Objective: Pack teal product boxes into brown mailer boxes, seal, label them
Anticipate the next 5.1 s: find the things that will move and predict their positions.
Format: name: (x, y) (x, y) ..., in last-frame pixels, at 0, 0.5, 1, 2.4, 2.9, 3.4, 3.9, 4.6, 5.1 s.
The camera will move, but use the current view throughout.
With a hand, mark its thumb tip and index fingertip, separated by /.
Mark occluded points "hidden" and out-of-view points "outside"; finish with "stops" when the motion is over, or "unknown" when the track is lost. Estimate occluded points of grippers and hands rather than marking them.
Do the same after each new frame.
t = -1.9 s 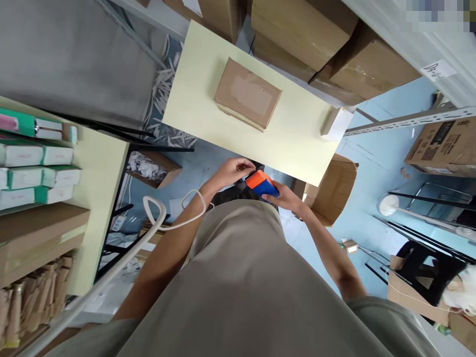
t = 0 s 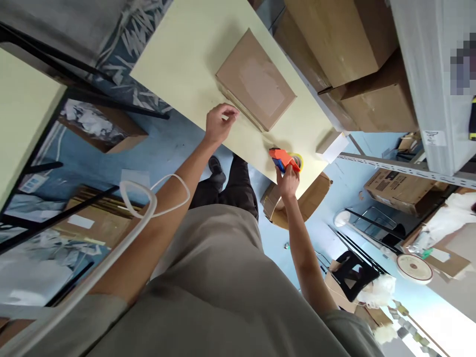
orange and blue tape dispenser: (284, 160) (282, 156) (269, 159) (268, 127) (252, 147) (274, 141) (282, 152) (286, 134) (421, 17)
small brown mailer box: (255, 80) (255, 80) (252, 76) (246, 91) (249, 86) (248, 89) (246, 93) (247, 91) (309, 68)
left hand: (242, 112)/(238, 114) (244, 105)/(242, 104) (268, 97)/(247, 70) (251, 92)/(263, 56) (271, 112)/(287, 82) (260, 125)/(279, 113) (253, 141)/(263, 136) (257, 139)/(265, 137) (437, 22)/outside
right hand: (278, 166)/(285, 164) (277, 160)/(283, 159) (264, 163)/(267, 163) (269, 136)/(269, 127) (256, 157)/(252, 150) (275, 147)/(273, 141) (281, 155)/(282, 153) (284, 133)/(285, 136) (433, 21)/(420, 44)

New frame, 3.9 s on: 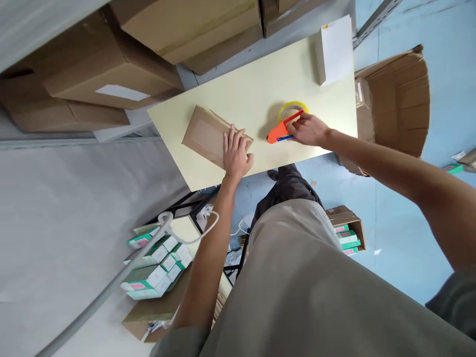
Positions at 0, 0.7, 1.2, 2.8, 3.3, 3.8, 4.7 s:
orange and blue tape dispenser: (286, 125) (268, 114) outside hidden hidden hidden hidden
small brown mailer box: (214, 138) (211, 140) (162, 155) (216, 141) (242, 131) (265, 129) (264, 123)
left hand: (252, 154)/(254, 142) (250, 152)/(254, 144) outside (219, 119)/(209, 107) (205, 127)/(208, 130) (252, 138)/(250, 148) (254, 153)/(246, 139)
right hand: (284, 134)/(287, 126) (261, 122)/(268, 119) outside (250, 125)/(248, 136) unknown

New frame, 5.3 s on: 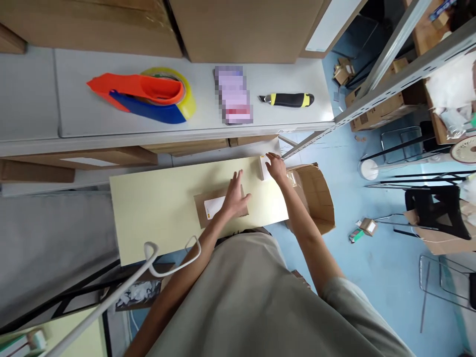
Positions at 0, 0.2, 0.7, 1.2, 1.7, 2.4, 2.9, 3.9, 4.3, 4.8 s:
white shipping label: hidden hidden hidden (268, 165) (275, 186) (274, 186) (277, 199) (270, 166) (276, 187) (273, 211)
left hand: (247, 194)/(242, 169) (255, 198)/(254, 174) (255, 199)/(255, 178) (260, 199)/(259, 176) (262, 199)/(266, 180) (259, 197)/(264, 178) (262, 198)/(266, 180) (259, 184)/(263, 164) (259, 189)/(268, 177) (274, 207)/(272, 205)
right hand: (268, 162)/(265, 153) (263, 162)/(260, 155) (264, 158)/(263, 157) (272, 162)/(268, 162) (278, 201)/(274, 201) (274, 200)/(271, 202) (286, 216)/(282, 217) (280, 179)/(277, 178) (279, 201)/(277, 202) (277, 199)/(281, 199)

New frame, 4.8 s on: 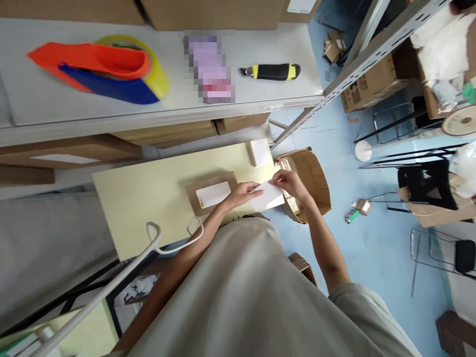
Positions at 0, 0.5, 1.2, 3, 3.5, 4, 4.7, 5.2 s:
white shipping label: (265, 194) (239, 212) (220, 260) (207, 232) (216, 221) (209, 221) (218, 231) (202, 253)
left hand: (265, 190)/(264, 190) (230, 240)/(232, 232) (221, 281)/(225, 265) unknown
right hand: (268, 182)/(273, 182) (244, 195)/(249, 183) (229, 270)/(227, 264) (219, 236)/(222, 235) (226, 223)/(226, 224) (212, 245)/(214, 241) (231, 224)/(233, 224) (216, 268)/(215, 270)

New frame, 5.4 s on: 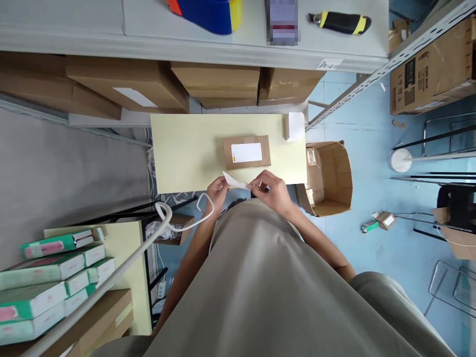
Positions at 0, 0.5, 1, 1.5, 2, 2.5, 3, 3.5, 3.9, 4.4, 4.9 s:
small brown mailer box: (246, 152) (246, 152) (246, 152) (246, 152) (246, 152) (246, 152) (246, 152) (246, 152) (244, 152) (248, 154) (264, 176)
white shipping label: (236, 182) (246, 153) (245, 153) (246, 152) (245, 153) (243, 153) (247, 152) (246, 151) (244, 152) (247, 144) hidden
left hand: (232, 179)/(230, 178) (232, 156)/(232, 159) (232, 155)/(233, 158) (232, 155)/(233, 158) (232, 155)/(232, 157) (232, 155)/(233, 158) (231, 157)/(229, 156) (229, 159)/(229, 156) (232, 162)/(227, 155) (234, 171)/(224, 158) (247, 181)/(242, 175)
right hand: (249, 184)/(250, 187) (260, 148)/(262, 154) (259, 149)/(260, 152) (260, 149)/(260, 152) (260, 149)/(262, 151) (236, 164)/(245, 146) (232, 165)/(232, 149) (235, 171)/(232, 156) (256, 160)/(264, 149) (272, 160)/(274, 156) (283, 178)/(286, 172)

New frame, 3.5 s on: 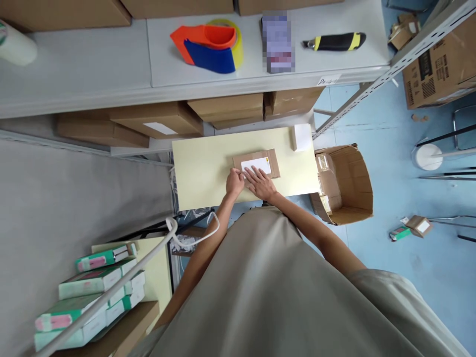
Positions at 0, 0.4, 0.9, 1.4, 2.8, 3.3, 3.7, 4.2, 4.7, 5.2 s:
small brown mailer box: (256, 166) (254, 167) (258, 167) (275, 187) (341, 185) (328, 176) (326, 179) (326, 179) hidden hidden
left hand: (241, 174)/(241, 171) (244, 177)/(239, 171) (247, 185)/(236, 174) (259, 194)/(254, 189) (337, 181)/(335, 175) (327, 178)/(325, 173) (331, 187)/(329, 185) (350, 182)/(342, 190) (247, 265)/(246, 250) outside
right hand: (247, 185)/(243, 171) (266, 173)/(273, 161) (282, 172)/(284, 167) (294, 189)/(297, 183) (348, 189)/(345, 191) unknown

